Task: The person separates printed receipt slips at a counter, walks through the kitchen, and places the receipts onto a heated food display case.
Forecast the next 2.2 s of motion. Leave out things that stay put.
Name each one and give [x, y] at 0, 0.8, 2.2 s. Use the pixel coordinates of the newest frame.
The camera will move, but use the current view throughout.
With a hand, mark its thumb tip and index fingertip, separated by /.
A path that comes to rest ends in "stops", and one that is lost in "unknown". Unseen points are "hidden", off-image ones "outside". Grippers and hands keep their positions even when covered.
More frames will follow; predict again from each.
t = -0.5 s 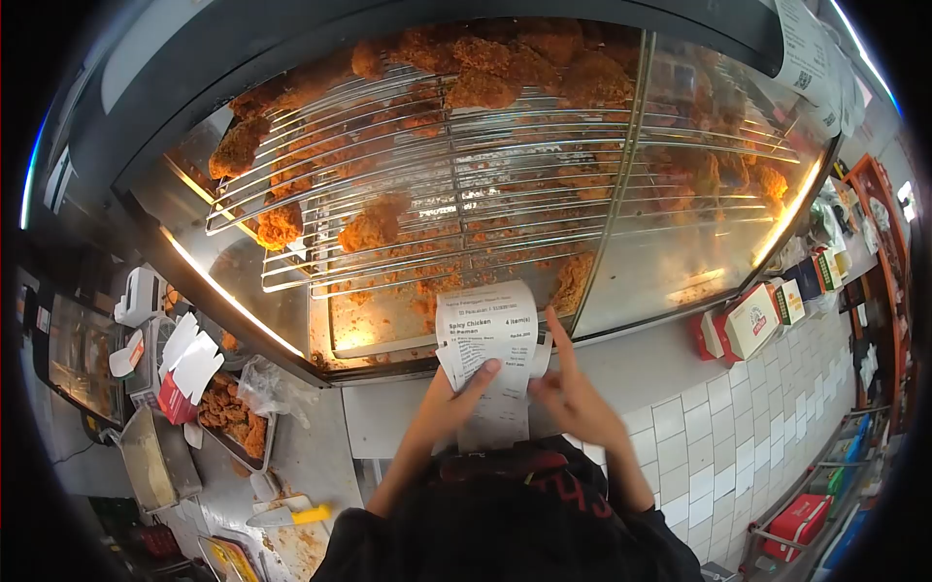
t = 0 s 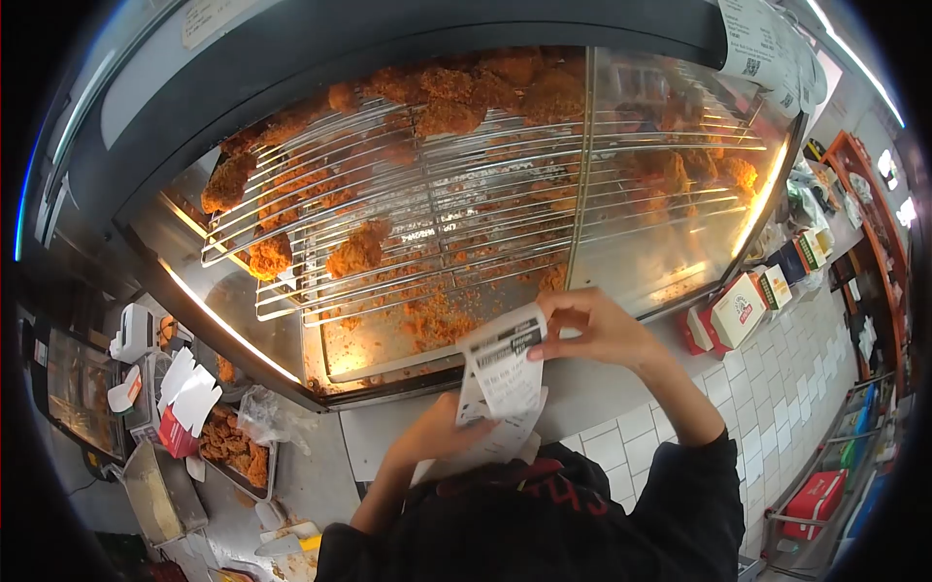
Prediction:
stack of printed receipts: [488, 434] [440, 342] [394, 349]
long printed receipt: [507, 367] [598, 201] [650, 53]
left hand: [492, 422]/[500, 394] [482, 376]/[487, 349] [419, 358]/[411, 331]
right hand: [539, 366]/[523, 332] [710, 5]/outside [451, 336]/[437, 299]

